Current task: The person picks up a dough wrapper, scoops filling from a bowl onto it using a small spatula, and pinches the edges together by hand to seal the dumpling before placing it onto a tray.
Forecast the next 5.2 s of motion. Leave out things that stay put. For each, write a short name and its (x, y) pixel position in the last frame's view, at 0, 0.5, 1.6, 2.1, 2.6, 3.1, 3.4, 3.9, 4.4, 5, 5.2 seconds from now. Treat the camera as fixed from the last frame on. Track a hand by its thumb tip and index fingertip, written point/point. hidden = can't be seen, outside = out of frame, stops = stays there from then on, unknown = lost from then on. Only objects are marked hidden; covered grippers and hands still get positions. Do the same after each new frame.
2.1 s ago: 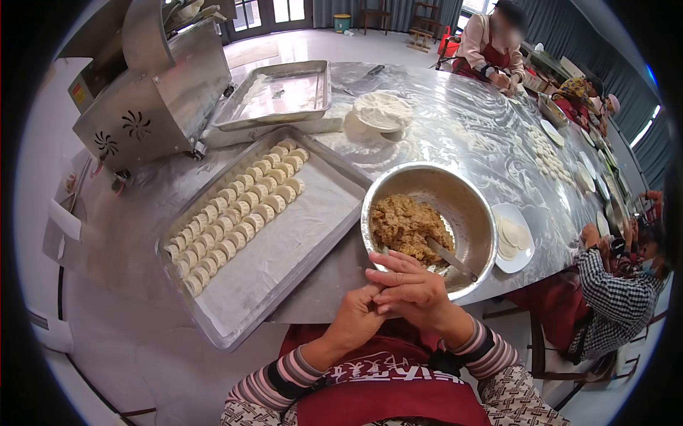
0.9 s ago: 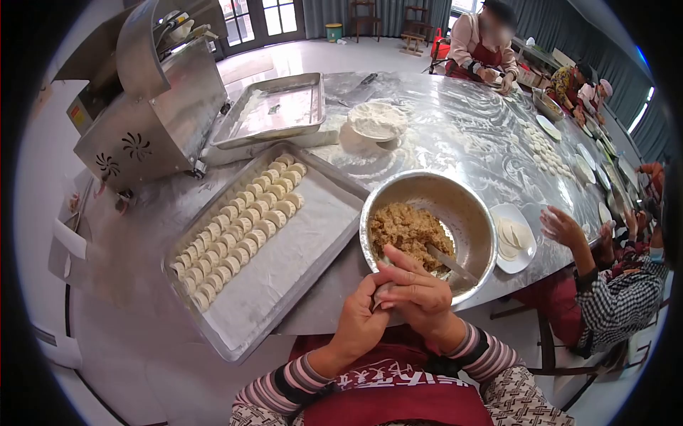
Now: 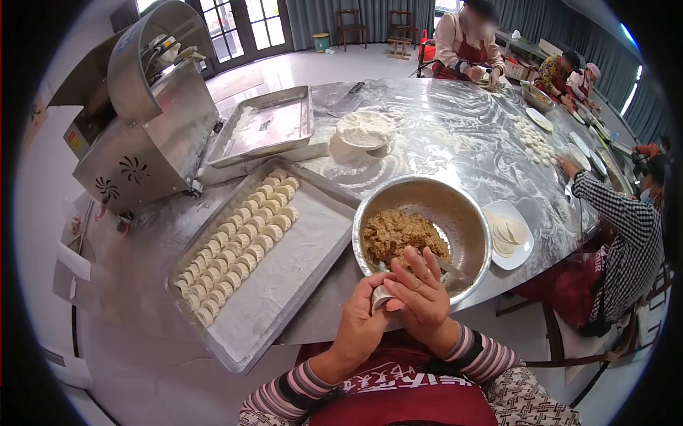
crescent-shaped dumpling: (381, 296) (388, 290) hidden hidden (309, 270) (298, 199) (292, 199) (291, 203) (297, 206) stops
left hand: (400, 302)/(392, 279) (374, 295)/(393, 271) (335, 273)/(393, 282) (311, 282)/(365, 276) (291, 296)/(333, 293) (342, 326)/(339, 309) (340, 325)/(339, 307) (341, 325)/(339, 307) (338, 323)/(337, 310) stops
right hand: (385, 308)/(388, 279) (390, 300)/(393, 275) (378, 317)/(367, 306) (357, 332)/(345, 325) (320, 273)/(309, 260) (299, 203)/(303, 202) (299, 198)/(303, 196) (300, 202)/(300, 201) (317, 205)/(318, 197) (487, 297)/(488, 292) (506, 267)/(509, 263)

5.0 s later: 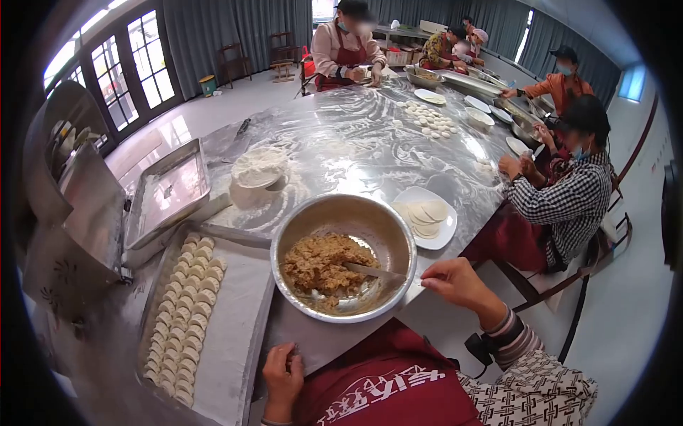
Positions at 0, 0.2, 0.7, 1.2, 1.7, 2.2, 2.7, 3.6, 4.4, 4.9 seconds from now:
round dough wrapper: (433, 211) (433, 211) (433, 208) (434, 208) (342, 302) (294, 326) (285, 342) (294, 345) stops
small metal spatula: (376, 273) (376, 273) (376, 273) (376, 273) (376, 273) (383, 274) (374, 272) (354, 292) (369, 300) (356, 284)
left hand: (297, 358)/(294, 347) (297, 356)/(295, 345) (299, 350)/(296, 342) (285, 346)/(285, 336) (326, 299)/(349, 290) (294, 322)/(294, 313) (279, 341)/(278, 326) (292, 340)/(297, 333) stops
right hand: (425, 284)/(424, 279) (435, 248)/(437, 243) (426, 214)/(430, 216) (448, 200)/(441, 202) (354, 309)/(357, 303) (404, 271)/(410, 250) (395, 282)/(398, 273) (360, 295)/(357, 289) (371, 298)/(369, 294) (362, 273)/(360, 270)

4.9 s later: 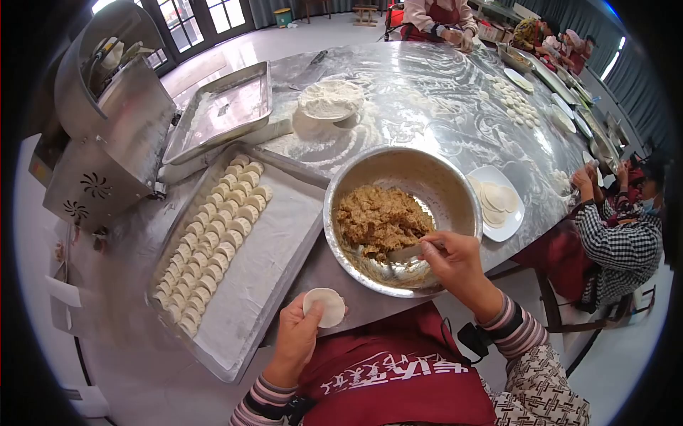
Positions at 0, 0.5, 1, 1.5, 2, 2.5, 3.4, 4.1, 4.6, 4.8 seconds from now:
round dough wrapper: (323, 308) (315, 309) (322, 275) (371, 255) (360, 254) (365, 267) (364, 277) (366, 282) (380, 296) (368, 296)
small metal spatula: (408, 252) (387, 245) (392, 229) (387, 273) (384, 285) (399, 276) (404, 257) (432, 249) (441, 255) (441, 255)
left hand: (321, 301)/(330, 295) (311, 302)/(321, 295) (297, 263)/(326, 254) (333, 238)/(367, 223) (318, 242)/(356, 229) (326, 250)/(363, 238) (324, 255)/(372, 252) (329, 265)/(368, 257) (395, 314)/(390, 279) (381, 307)/(365, 268)
right hand: (424, 246)/(422, 242) (404, 237)/(399, 239) (428, 213)/(417, 217) (417, 313)/(416, 305) (420, 323)/(416, 315) (456, 284)/(455, 275) (450, 227)/(441, 232) (445, 263)/(442, 252) (387, 303)/(389, 297) (395, 292)/(403, 264)

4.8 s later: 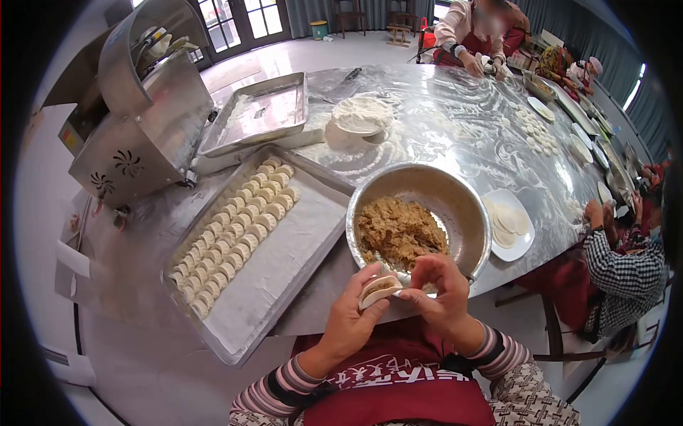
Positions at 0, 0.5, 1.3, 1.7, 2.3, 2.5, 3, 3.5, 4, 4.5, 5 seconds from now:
left hand: (390, 302)/(380, 266) (389, 303)/(387, 277) (386, 300)/(380, 276) (386, 301)/(390, 282) (384, 297)/(379, 275) (386, 298)/(386, 274) (381, 296)/(378, 273) (387, 298)/(391, 275) (386, 295)/(384, 266) (390, 300)/(381, 267) (378, 300)/(388, 267)
right hand: (404, 289)/(414, 264) (399, 299)/(399, 282) (398, 293)/(399, 282) (399, 293)/(400, 284) (394, 294)/(398, 283) (396, 293)/(399, 282) (394, 293)/(402, 281) (398, 295)/(406, 287) (395, 291)/(402, 283) (397, 292)/(402, 284) (390, 298)/(395, 289)

